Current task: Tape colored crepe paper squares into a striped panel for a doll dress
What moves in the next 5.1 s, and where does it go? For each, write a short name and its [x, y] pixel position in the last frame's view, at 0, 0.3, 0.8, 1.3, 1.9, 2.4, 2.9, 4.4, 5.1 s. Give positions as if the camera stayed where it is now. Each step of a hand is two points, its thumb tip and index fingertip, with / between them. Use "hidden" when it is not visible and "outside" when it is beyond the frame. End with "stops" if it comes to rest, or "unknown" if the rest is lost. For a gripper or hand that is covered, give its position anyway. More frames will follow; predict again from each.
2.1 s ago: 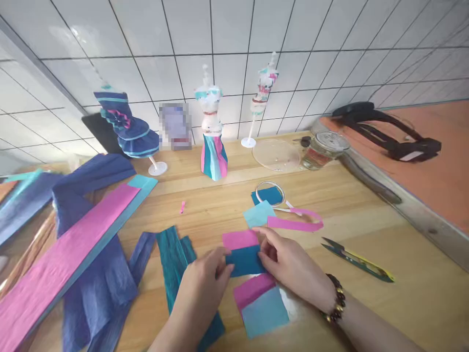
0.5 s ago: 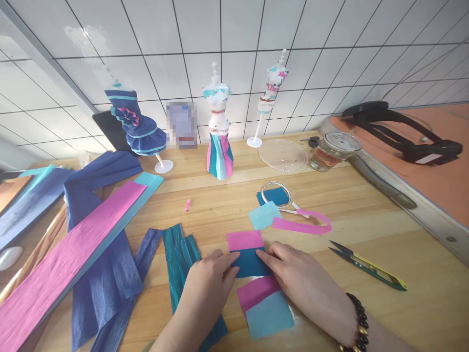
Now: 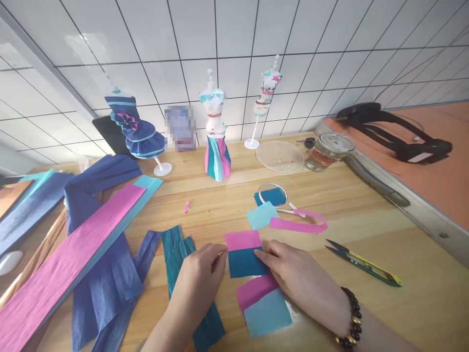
dark teal crepe paper rectangle: [247, 262] [248, 263] [247, 263] [249, 264] [250, 267] [250, 268] [248, 274] stops
roll of white double-sided tape: [273, 196] [273, 196] [273, 196] [273, 196] [273, 195] [274, 196] [271, 198] [268, 203] [266, 213]
narrow pink crepe paper strip: [303, 224] [303, 224] [303, 224] [303, 224] [290, 223] [290, 226] [252, 229] [168, 217] [168, 215]
left hand: [222, 253]/[231, 253] [221, 256]/[235, 260] [221, 258]/[233, 263] [221, 260]/[237, 260] [222, 259]/[239, 254] [227, 260]/[242, 256] [250, 276]/[251, 251] [195, 229]/[182, 209] [250, 258]/[254, 273]
right hand: [267, 262]/[255, 260] [268, 260]/[253, 259] [270, 259]/[256, 262] [303, 219]/[297, 213] [301, 217]/[296, 209] [290, 222]/[285, 207] [273, 243]/[264, 215] [273, 240]/[264, 218] [252, 270]/[253, 276]

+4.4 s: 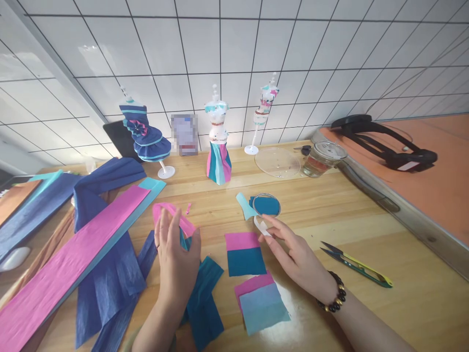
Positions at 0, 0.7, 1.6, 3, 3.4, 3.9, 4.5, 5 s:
roll of white double-sided tape: [266, 204] [264, 214] [262, 221] [282, 209] [275, 210] [271, 213] [288, 238] [292, 255]
left hand: [197, 228]/[186, 209] [249, 256]/[252, 271] [251, 258]/[247, 264] [224, 246]/[224, 249] [226, 254]/[228, 256] [214, 247]/[215, 252] [212, 242]/[210, 232] [238, 265]/[240, 269]
right hand: [270, 239]/[262, 219] [250, 267]/[251, 273] [269, 236]/[265, 237] [281, 232]/[283, 233] [278, 231]/[278, 232] [278, 233]/[279, 233] [292, 219]/[289, 230] [289, 237]/[285, 243]

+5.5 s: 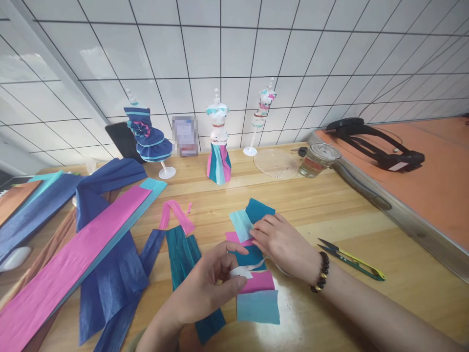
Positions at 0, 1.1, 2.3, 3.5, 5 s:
dark teal crepe paper rectangle: [251, 257] [251, 257] [251, 257] [216, 238] [207, 226]
roll of white double-sided tape: [287, 269] [286, 259] hidden hidden hidden
small light blue crepe paper piece: [240, 225] [223, 214] stops
left hand: [248, 276]/[248, 257] [243, 277]/[245, 254] [230, 251]/[232, 244] [206, 237]/[206, 231] [227, 253]/[231, 260]
right hand: [253, 240]/[255, 241] [239, 220]/[234, 223] [269, 249]/[265, 252] [274, 248]/[269, 250] [269, 248]/[262, 247]

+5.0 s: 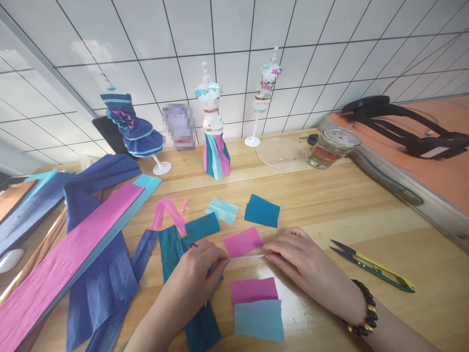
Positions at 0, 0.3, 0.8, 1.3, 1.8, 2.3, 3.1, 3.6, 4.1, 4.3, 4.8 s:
roll of white double-sided tape: hidden hidden [294, 273] [295, 271] hidden hidden hidden hidden hidden hidden [301, 257]
right hand: [272, 255]/[263, 254] [267, 249]/[269, 259] [271, 243]/[271, 250] [271, 239]/[271, 246] [267, 237]/[268, 237] [268, 239]/[266, 237] [266, 237]/[265, 236] [266, 236]/[265, 238] [269, 237]/[267, 223] [266, 250]/[252, 243] [255, 263]/[257, 259]

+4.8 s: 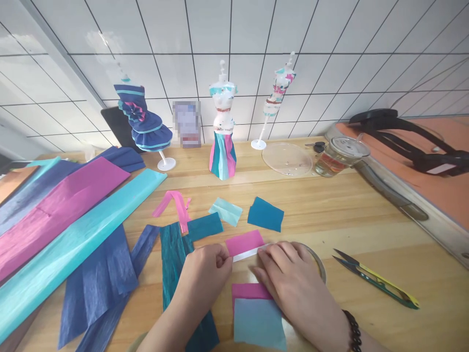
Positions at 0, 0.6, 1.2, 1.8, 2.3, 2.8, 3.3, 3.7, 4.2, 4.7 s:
left hand: [225, 259]/[226, 271] [225, 261]/[226, 271] [226, 258]/[227, 246] [248, 284]/[250, 260] [240, 264]/[231, 268] [229, 261]/[224, 277] [226, 259]/[221, 273] [224, 258]/[219, 270] [224, 259]/[223, 260] [224, 259]/[223, 260]
right hand: [258, 266]/[259, 262] [243, 278]/[233, 259] [241, 278]/[234, 264] [250, 272]/[239, 271] [249, 270]/[241, 273] [259, 258]/[256, 270] [301, 238]/[306, 254] [317, 238]/[325, 255] [271, 256]/[261, 244] [270, 247]/[269, 250]

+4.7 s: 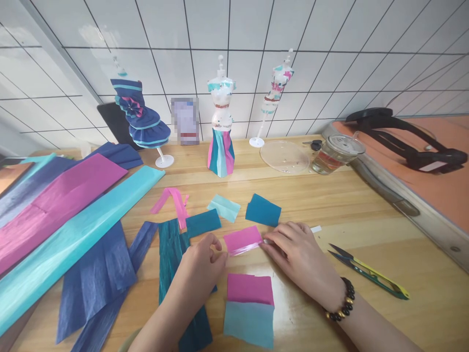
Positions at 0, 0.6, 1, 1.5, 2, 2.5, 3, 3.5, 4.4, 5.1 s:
dark teal crepe paper rectangle: [203, 223] [203, 223] [204, 222] [221, 222] [260, 263] [257, 269] [257, 266] [254, 258] [251, 262] [252, 258]
left hand: [222, 254]/[221, 255] [220, 251]/[217, 250] [198, 231]/[197, 225] [211, 233]/[215, 235] [249, 271]/[248, 246] [236, 269]/[241, 276] [236, 267]/[241, 273] [235, 263]/[240, 269] [233, 261]/[232, 252] [233, 261]/[236, 270]
right hand: [267, 242]/[266, 245] [269, 241]/[266, 242] [269, 240]/[263, 240] [271, 246]/[262, 239] [270, 248]/[262, 237] [277, 242]/[266, 232] [282, 235]/[285, 243] [272, 252]/[267, 245] [271, 254]/[268, 262] [274, 256]/[259, 255]

